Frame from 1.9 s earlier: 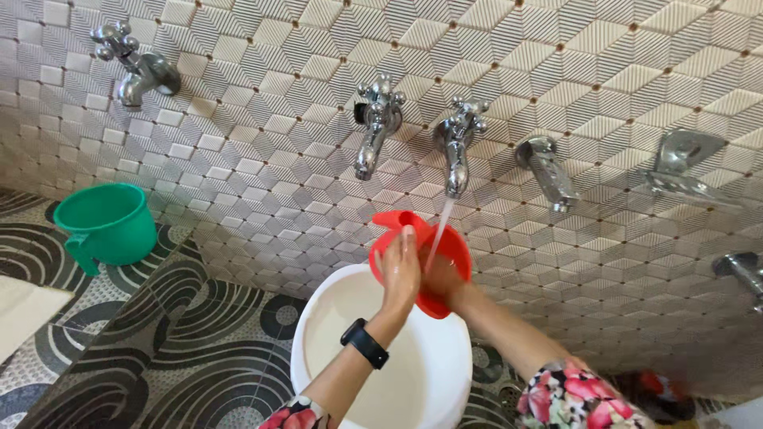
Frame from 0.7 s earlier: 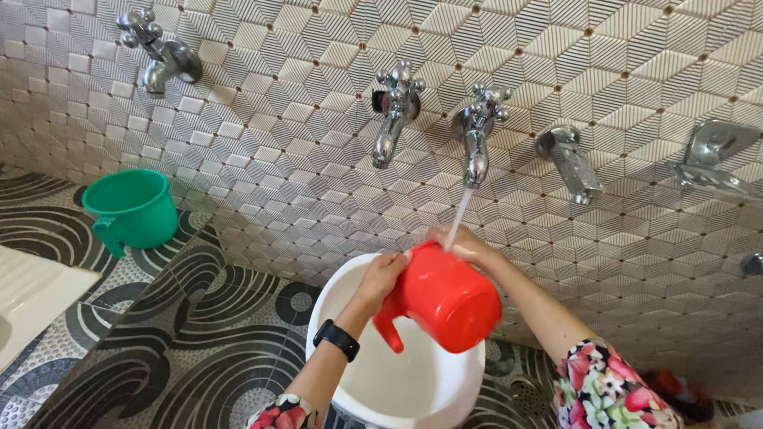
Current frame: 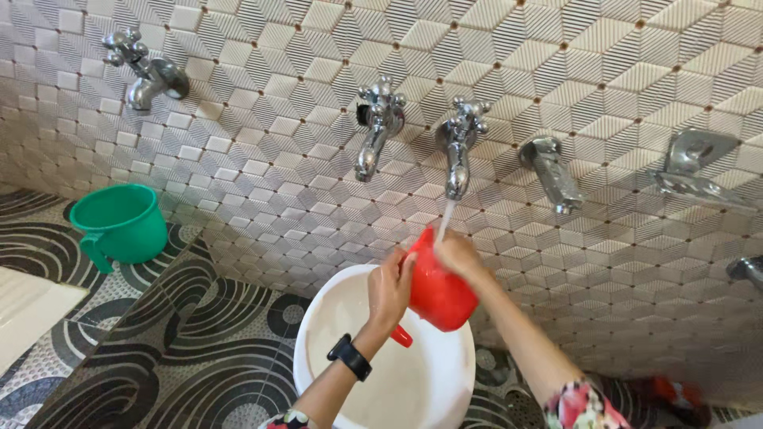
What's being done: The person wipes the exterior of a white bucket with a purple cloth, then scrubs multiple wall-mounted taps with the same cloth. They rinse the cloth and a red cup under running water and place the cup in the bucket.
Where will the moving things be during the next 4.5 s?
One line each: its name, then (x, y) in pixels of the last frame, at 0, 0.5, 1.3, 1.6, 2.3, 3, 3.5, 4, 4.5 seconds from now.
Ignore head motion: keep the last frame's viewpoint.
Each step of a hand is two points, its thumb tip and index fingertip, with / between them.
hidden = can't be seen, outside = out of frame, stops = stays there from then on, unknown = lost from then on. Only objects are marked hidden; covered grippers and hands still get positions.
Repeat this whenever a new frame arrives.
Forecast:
red plastic mug: (439, 286) (401, 263) (405, 288) (417, 254) (429, 280) (423, 287) (409, 279) (441, 270) (591, 150)
left hand: (409, 255)/(405, 260) (355, 252)/(370, 250) (407, 244)/(418, 256) (410, 245)/(394, 230) (402, 280)/(401, 253) (398, 286)/(395, 253) (390, 281)/(384, 249) (396, 239)/(404, 242) (473, 131)/(485, 94)
right hand: (426, 243)/(427, 250) (450, 238)/(440, 227) (421, 238)/(421, 248) (473, 212)/(459, 225) (447, 108)/(468, 95) (477, 133)/(491, 114) (421, 249)/(415, 254) (501, 243)/(486, 253) (688, 19)/(673, 52)

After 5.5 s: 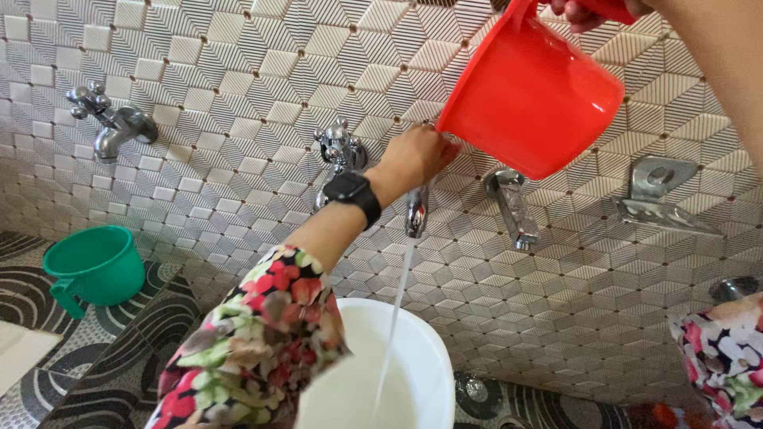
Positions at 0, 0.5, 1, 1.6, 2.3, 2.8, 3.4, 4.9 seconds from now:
red plastic mug: (532, 95) (523, 96) (514, 98) (518, 117) (480, 206) (393, 295) (385, 295) (385, 291)
left hand: (458, 153)/(444, 156) (445, 150)/(432, 160) (428, 203)/(392, 154) (436, 171)/(436, 182) (362, 264)/(385, 281) (365, 294)/(368, 285) (360, 293)/(360, 264) (368, 290)/(367, 260)

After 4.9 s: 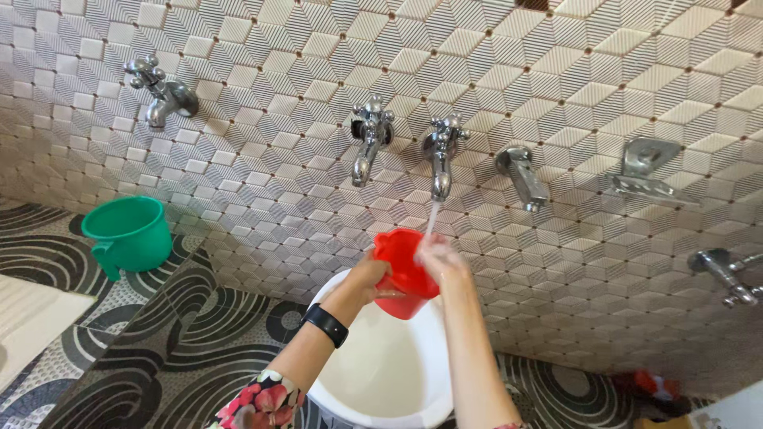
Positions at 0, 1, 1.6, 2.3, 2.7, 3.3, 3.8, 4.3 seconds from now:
red plastic mug: (405, 274) (417, 270) (421, 264) (398, 270) (409, 286) (407, 292) (410, 296) (431, 281)
left hand: (390, 272)/(388, 246) (398, 269)/(398, 241) (399, 264)/(397, 236) (382, 269)/(375, 247) (386, 282)/(383, 258) (386, 289)/(384, 260) (388, 291)/(390, 268) (394, 263)/(401, 264)
right hand: (449, 247)/(444, 237) (431, 268)/(446, 271) (407, 255)/(402, 262) (413, 256)/(408, 260) (450, 279)/(453, 256) (449, 291)/(438, 304) (451, 292)/(439, 306) (474, 272)/(464, 277)

